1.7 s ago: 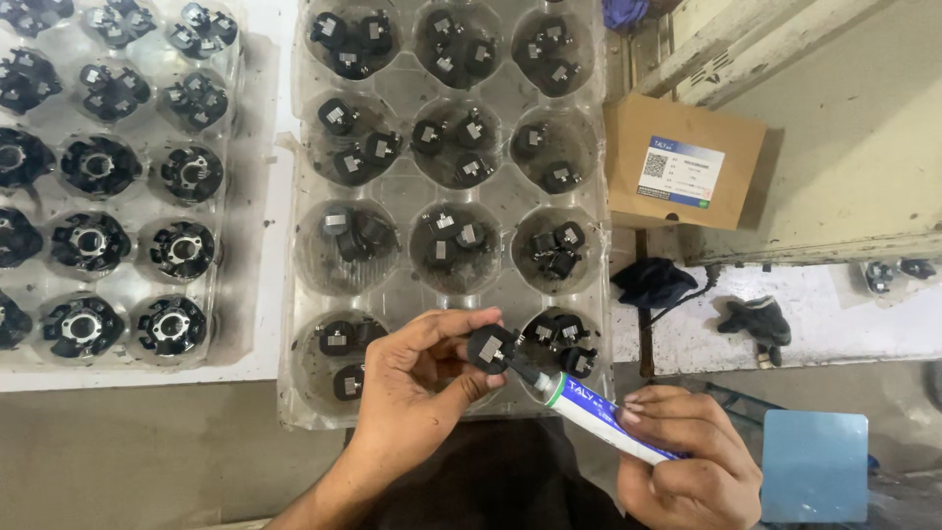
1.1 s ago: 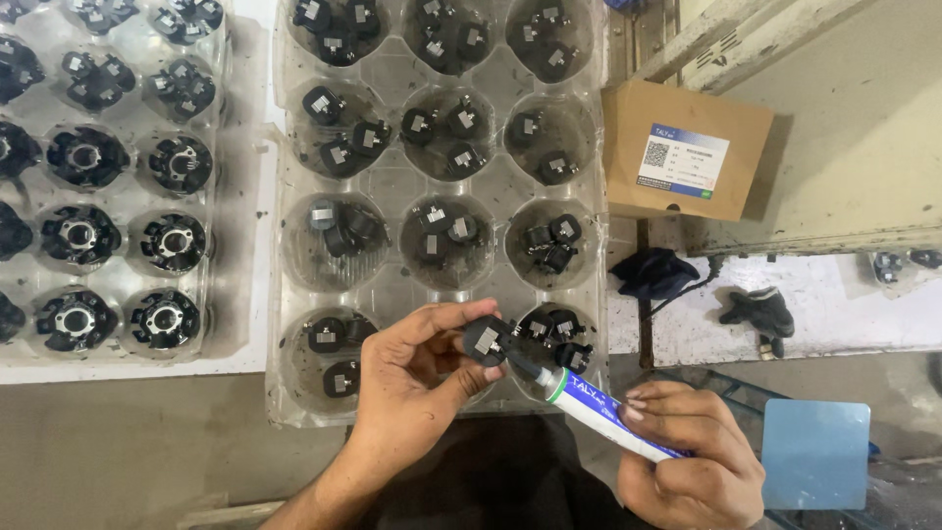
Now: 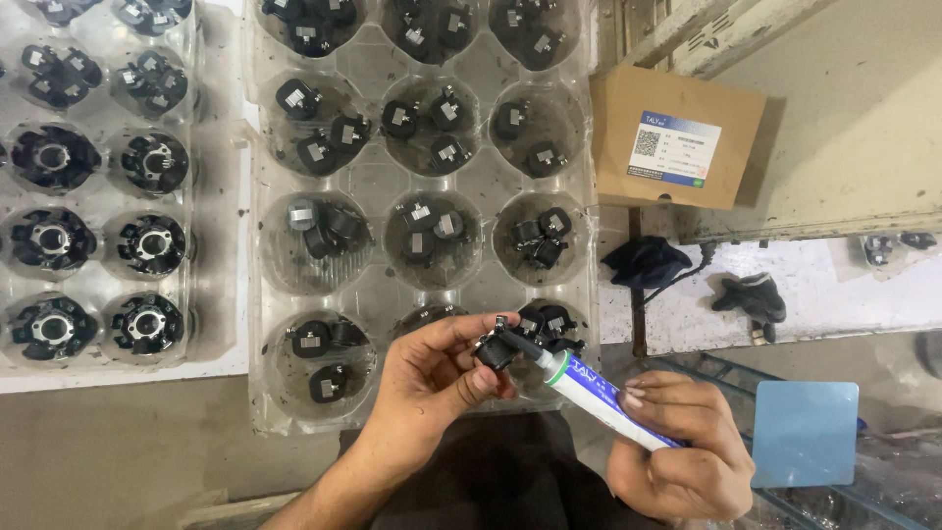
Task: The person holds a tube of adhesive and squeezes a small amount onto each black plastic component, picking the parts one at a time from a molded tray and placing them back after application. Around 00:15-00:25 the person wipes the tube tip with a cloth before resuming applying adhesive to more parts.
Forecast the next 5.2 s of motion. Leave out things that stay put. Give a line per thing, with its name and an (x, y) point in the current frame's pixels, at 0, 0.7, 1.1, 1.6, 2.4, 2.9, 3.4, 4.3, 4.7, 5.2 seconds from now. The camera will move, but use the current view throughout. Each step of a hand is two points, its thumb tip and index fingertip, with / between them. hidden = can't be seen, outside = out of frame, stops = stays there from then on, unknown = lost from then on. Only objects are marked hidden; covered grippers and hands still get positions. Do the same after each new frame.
white and blue adhesive tube: (599, 397) (703, 359) (731, 339) (800, 315) (714, 283) (713, 249) (734, 221) (755, 151) (752, 132) (766, 108)
dark navy cloth: (643, 262) (643, 262) (643, 262) (643, 262) (661, 243) (684, 225) (705, 192) (746, 108) (805, 61) (825, 28)
small black plastic component: (495, 347) (532, 224) (559, 115) outside stops
left hand: (495, 374)/(505, 320) (540, 251)/(541, 203) (600, 131)/(578, 99) (596, 145)/(576, 110) (659, 241)/(655, 227) (702, 228)/(686, 201) (718, 199)/(720, 177) (761, 112)/(749, 96) (831, 64)/(814, 48) (852, 35)/(846, 9)
right hand: (632, 406)/(661, 446) (709, 364)/(744, 407) (734, 342)/(762, 386) (803, 314)/(828, 346) (713, 283)/(735, 297) (710, 251)/(724, 244) (735, 227)/(746, 215) (761, 152)/(765, 137) (778, 144)/(778, 122) (798, 121)/(799, 93)

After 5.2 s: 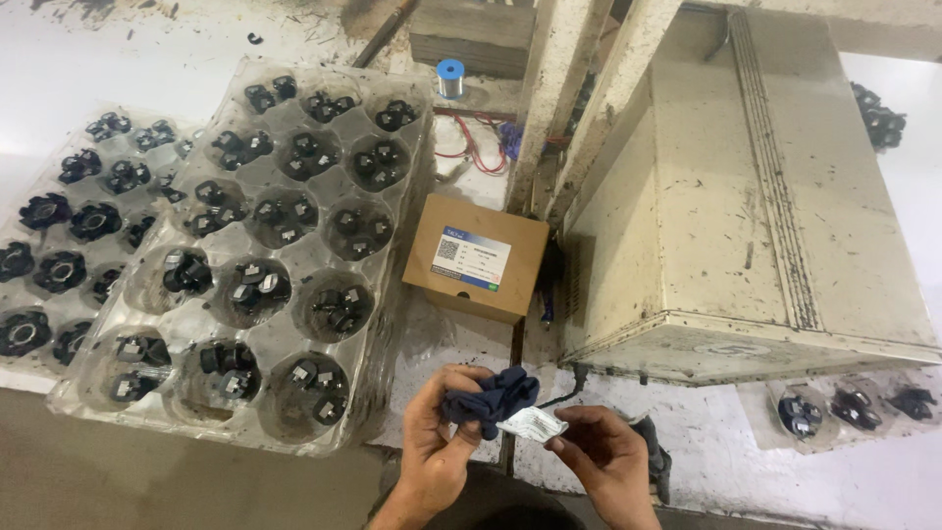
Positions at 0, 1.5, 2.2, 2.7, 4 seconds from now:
white and blue adhesive tube: (530, 424) (482, 428) (482, 449) (505, 454) (566, 316)
dark navy cloth: (490, 399) (467, 372) (466, 398) (485, 400) (550, 267)
left hand: (488, 418)/(480, 397) (461, 383)/(462, 361) (459, 405)/(459, 382) (476, 406)/(485, 384) (546, 264)/(539, 244)
right hand: (556, 444)/(561, 416) (502, 460)/(496, 453) (499, 488)/(487, 476) (536, 483)/(528, 483) (564, 335)/(547, 338)

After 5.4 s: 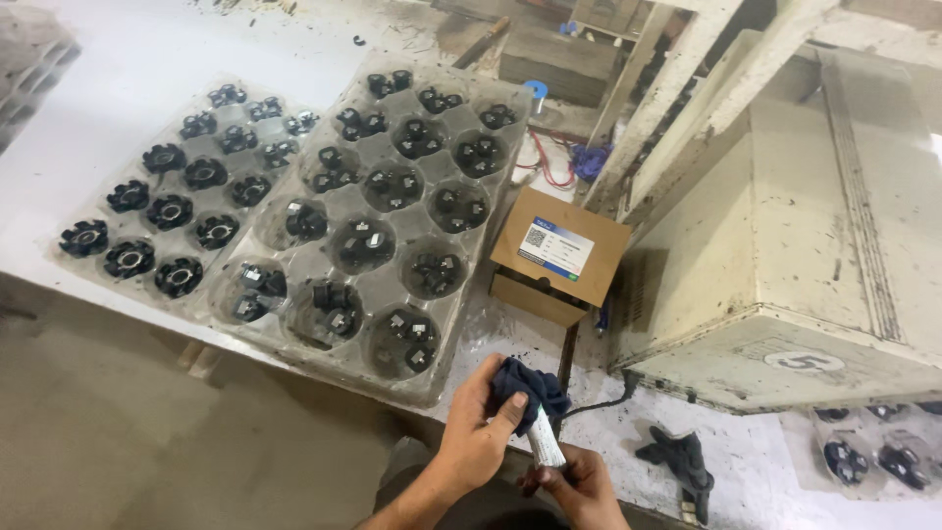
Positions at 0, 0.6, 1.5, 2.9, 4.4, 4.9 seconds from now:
white and blue adhesive tube: (543, 439) (551, 442) (527, 438) (509, 440) (523, 447) (554, 447)
dark navy cloth: (530, 392) (525, 389) (495, 371) (467, 367) (465, 382) (489, 397)
left hand: (525, 395)/(522, 379) (527, 388)/(526, 356) (487, 340)/(505, 336) (467, 351)/(480, 328) (489, 389)/(489, 361) (527, 414)/(516, 385)
right hand: (535, 464)/(525, 466) (569, 455)/(552, 454) (518, 521)/(536, 491) (523, 516)/(504, 502) (522, 489)/(535, 444) (572, 469)/(565, 449)

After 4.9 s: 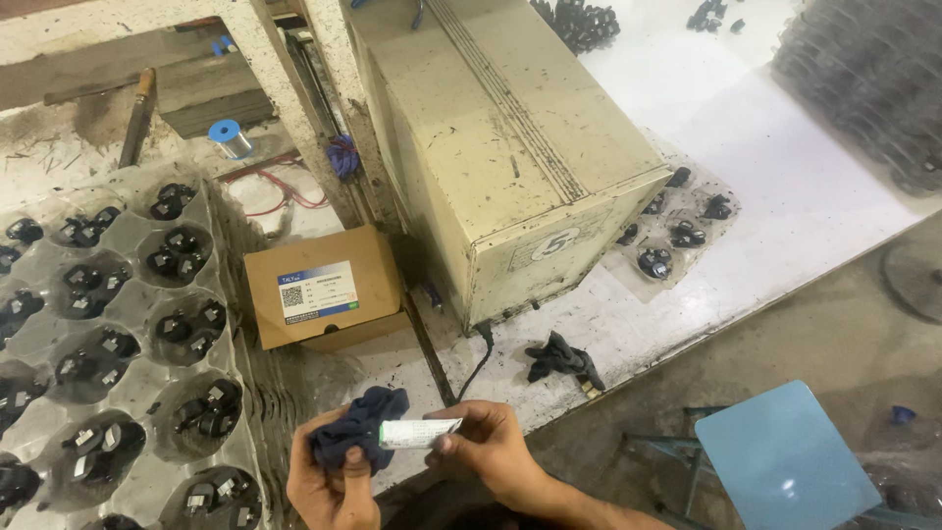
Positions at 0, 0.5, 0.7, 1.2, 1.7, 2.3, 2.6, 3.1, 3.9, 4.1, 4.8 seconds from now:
white and blue adhesive tube: (415, 433) (439, 422) (462, 408) (495, 415) (504, 436) (434, 450) (399, 490) outside outside outside outside
dark navy cloth: (358, 428) (387, 425) (395, 423) (430, 447) (526, 404) stops
small black plastic component: (115, 437) (115, 437) (115, 437) (115, 437) (115, 437) (115, 437) (115, 437) (115, 437) (115, 437) (115, 437) outside
left hand: (358, 437)/(342, 415) (387, 425)/(377, 406) (397, 427)/(387, 408) (405, 429)/(416, 427) (475, 463)/(446, 410) outside outside/(87, 484) outside/(165, 489) outside/(57, 499) outside outside/(90, 518)
right hand: (439, 437)/(428, 424) (464, 421)/(459, 417) (474, 415)/(477, 387) (513, 421)/(508, 400) (528, 434)/(512, 422) (455, 468)/(443, 445) (414, 516)/(408, 482) outside outside outside/(362, 527) outside/(302, 527)

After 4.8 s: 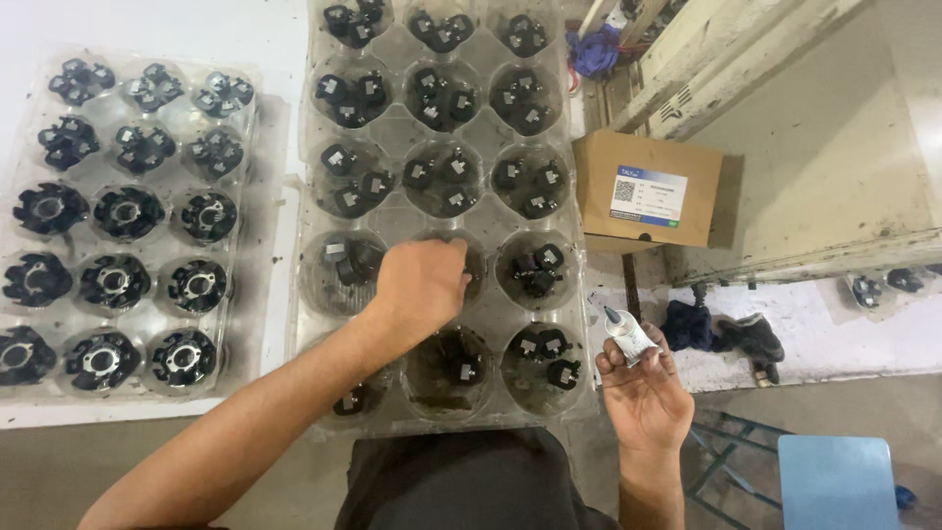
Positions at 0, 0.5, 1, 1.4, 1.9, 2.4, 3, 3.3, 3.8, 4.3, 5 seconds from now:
white and blue adhesive tube: (630, 336) (615, 362) (584, 425) (569, 416) (554, 419) (548, 426) (532, 426) (543, 422) (535, 410) (548, 395) (591, 388)
small black plastic component: (462, 268) (456, 318) (454, 352) (448, 357) (445, 359) (440, 360) (447, 364) (457, 375) (451, 371) (439, 358) (430, 277)
left hand: (465, 278)/(454, 258) (461, 340)/(436, 311) (456, 378)/(447, 324) (444, 382)/(441, 323) (446, 390)/(439, 322) (438, 391)/(430, 325) (443, 391)/(438, 331) (440, 397)/(454, 349) (426, 385)/(449, 343) (415, 371)/(430, 330) (424, 292)/(417, 251)
right hand: (656, 362)/(645, 335) (637, 394)/(647, 367) (611, 459)/(644, 426) (590, 441)/(624, 425) (575, 430)/(604, 427) (565, 444)/(595, 440) (554, 441)/(582, 439) (571, 443)/(601, 438) (562, 423)/(588, 426) (571, 413)/(604, 410) (614, 409)/(643, 398)

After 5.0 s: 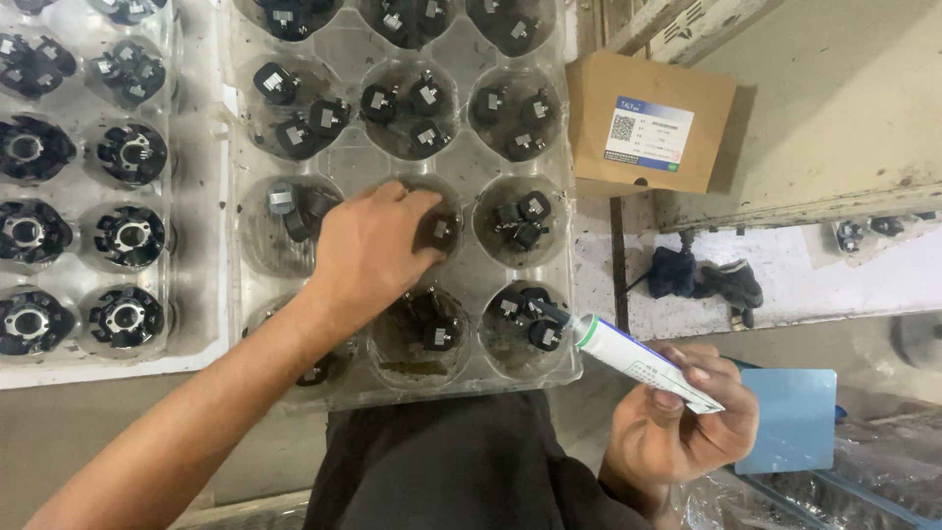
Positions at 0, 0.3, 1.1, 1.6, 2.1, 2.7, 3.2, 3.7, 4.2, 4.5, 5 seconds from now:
white and blue adhesive tube: (636, 361) (627, 352) (623, 317) (603, 355) (590, 406) (573, 401) (574, 397) (564, 391) (574, 381) (574, 375) (636, 371)
small black plastic component: (404, 237) (404, 237) (405, 288) (438, 347) (437, 348) (442, 345) (438, 334) (448, 327) (461, 337) (459, 330) (407, 284)
left hand: (438, 250)/(430, 204) (405, 252)/(368, 223) (414, 319)/(397, 271) (459, 365)/(436, 315) (442, 374)/(438, 311) (456, 377)/(449, 305) (454, 366)/(444, 294) (459, 354)/(452, 288) (462, 365)/(479, 309) (454, 355)/(473, 305) (420, 308)/(402, 248)
right hand: (663, 384)/(693, 372) (660, 376)/(681, 365) (665, 340)/(670, 317) (634, 385)/(651, 366) (619, 423)/(648, 419) (602, 412)/(632, 417) (607, 400)/(629, 410) (593, 401)/(622, 406) (619, 393)/(643, 404) (613, 389)/(638, 399) (664, 405)/(707, 397)

